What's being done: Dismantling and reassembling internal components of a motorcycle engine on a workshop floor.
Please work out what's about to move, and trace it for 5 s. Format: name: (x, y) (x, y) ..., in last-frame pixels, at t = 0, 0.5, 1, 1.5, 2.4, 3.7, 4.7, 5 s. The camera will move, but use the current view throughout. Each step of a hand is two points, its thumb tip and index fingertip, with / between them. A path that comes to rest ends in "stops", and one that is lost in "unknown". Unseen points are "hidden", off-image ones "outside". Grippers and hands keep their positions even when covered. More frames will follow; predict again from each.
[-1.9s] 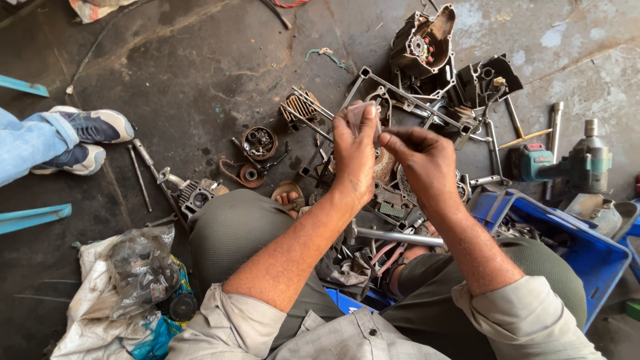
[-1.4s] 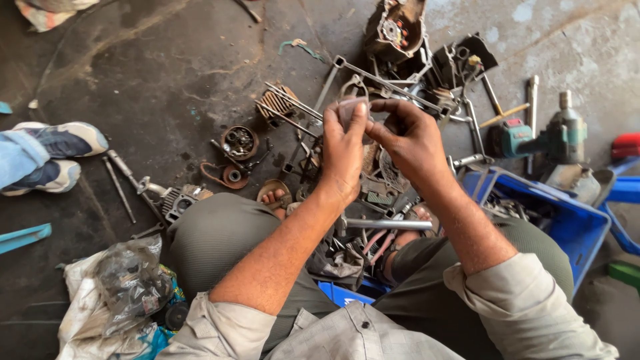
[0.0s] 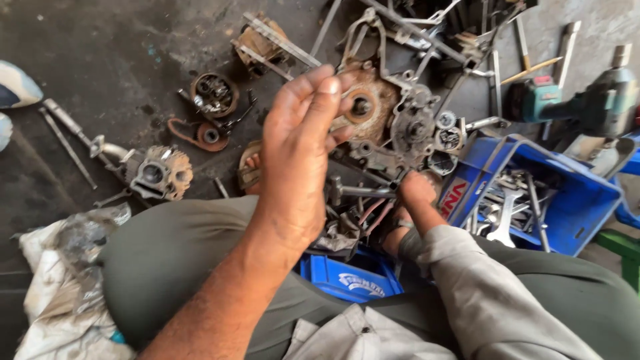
dirty grey-brown rag: (335, 234) (348, 242) (367, 255) (414, 253) (389, 259) (408, 270) (400, 285) (412, 280)
left hand: (327, 86)/(332, 74) (330, 109)/(341, 86) (409, 150)/(387, 117) (400, 241)/(393, 222) (362, 217)/(375, 203) (414, 286)/(407, 269) (407, 290)/(407, 268) (410, 293)/(402, 277)
right hand: (410, 178)/(412, 180) (323, 218)/(321, 203) (403, 270)/(389, 257) (482, 234)/(461, 226) (429, 275)/(420, 258) (416, 268)/(416, 253) (423, 285)/(423, 270) (418, 289)/(418, 277)

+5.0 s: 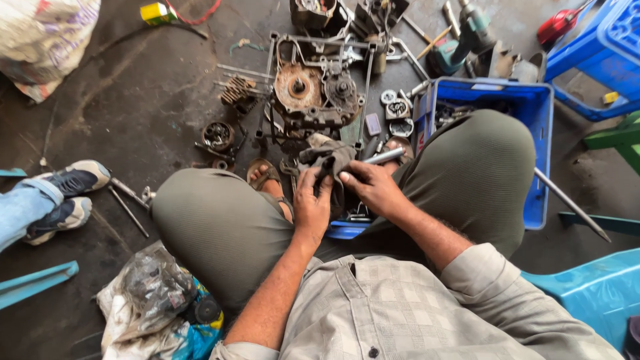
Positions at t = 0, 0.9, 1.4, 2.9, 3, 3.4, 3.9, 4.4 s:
dirty grey-brown rag: (328, 165) (132, 176) hidden hidden hidden hidden (286, 232) (286, 232)
small metal screws: hidden (393, 136) (391, 137) hidden hidden hidden (286, 78) hidden
left hand: (331, 176)/(326, 171) (24, 236)/(19, 240) (210, 274)/(206, 274) (264, 141)/(250, 142) (264, 126)/(249, 129) (339, 35)/(325, 31) (299, 79)/(290, 79) (298, 81)/(288, 85)
right hand: (342, 178)/(346, 176) (406, 137)/(392, 149) (405, 139)/(390, 149) (368, 137)/(357, 132) (382, 130)/(369, 125) (415, 59)/(421, 49) (413, 89)/(424, 84) (413, 102)/(423, 91)

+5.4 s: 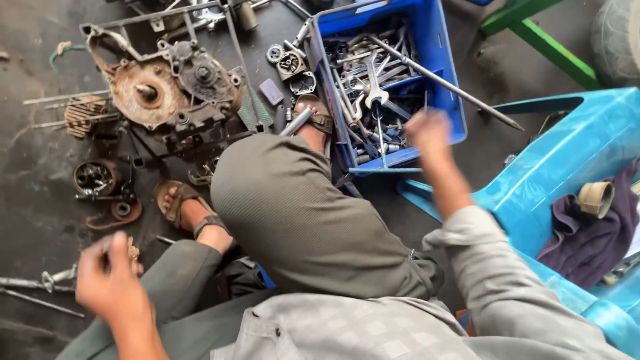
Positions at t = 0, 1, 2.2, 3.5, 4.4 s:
T-handle socket wrench with blue grip: hidden (408, 130) (187, 53) (200, 52) (166, 51)
small metal screws: hidden (87, 249) outside hidden hidden
left hand: (123, 238)/(122, 243) (72, 254)/(70, 229) outside (139, 136)/(136, 127) (184, 121)/(162, 88)
right hand: (417, 128)/(415, 130) (445, 131)/(441, 131) outside (193, 23)/outside (111, 70)/(66, 7)

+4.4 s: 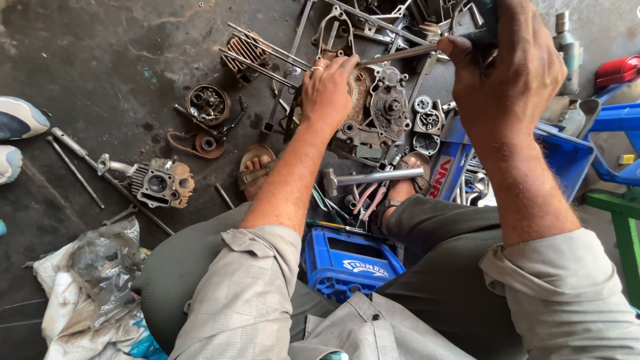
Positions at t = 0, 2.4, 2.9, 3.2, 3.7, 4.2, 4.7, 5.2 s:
T-handle socket wrench with blue grip: (430, 48) hidden hidden hidden (384, 26) (389, 0) (405, 42) (392, 40)
left hand: (344, 90)/(355, 55) outside/(364, 18) unknown
right hand: (444, 49)/(496, 0) (419, 7)/outside unknown

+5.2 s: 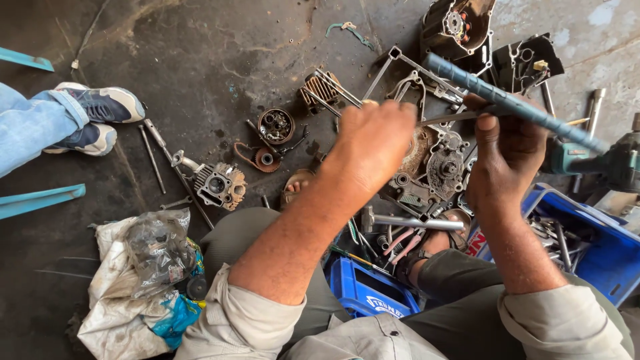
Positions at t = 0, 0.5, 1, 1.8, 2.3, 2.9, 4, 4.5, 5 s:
T-handle socket wrench with blue grip: (485, 105) (474, 110) (470, 106) (467, 107) (471, 110) (497, 103) (462, 125) (464, 124) (426, 160)
left hand: (396, 132)/(400, 117) (432, 133)/(442, 110) (431, 122)/(436, 115) (438, 121)/(444, 102) (430, 123)/(424, 121) (436, 119)/(450, 100) (394, 132)/(396, 131) (392, 133)/(395, 130) unknown
right hand: (480, 117)/(505, 98) (481, 112)/(493, 98) (475, 120)/(487, 96) (465, 123)/(482, 99) (458, 117)/(472, 93) (490, 105)/(504, 81) (453, 128)/(462, 108) (454, 129)/(465, 109) (403, 171)/(411, 153)

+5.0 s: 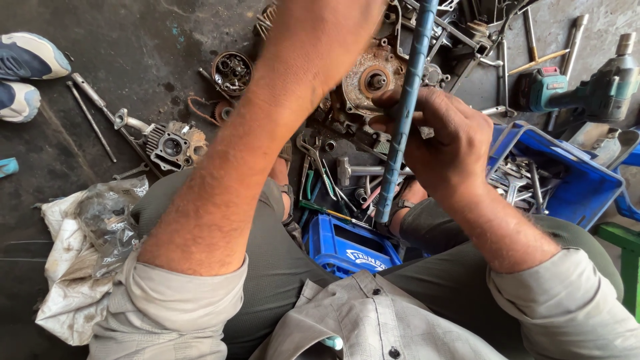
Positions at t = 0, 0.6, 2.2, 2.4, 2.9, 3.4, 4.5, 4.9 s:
T-handle socket wrench with blue grip: (408, 100) (454, 82) (428, 72) (434, 79) (435, 56) (429, 69) (424, 83) (421, 68)
right hand: (382, 117)/(390, 92) (432, 130)/(455, 56) (436, 89)/(426, 79) (387, 144)/(418, 91) (440, 72)/(444, 51) (412, 89)/(424, 68) (413, 92)/(440, 66) (402, 92)/(425, 54)

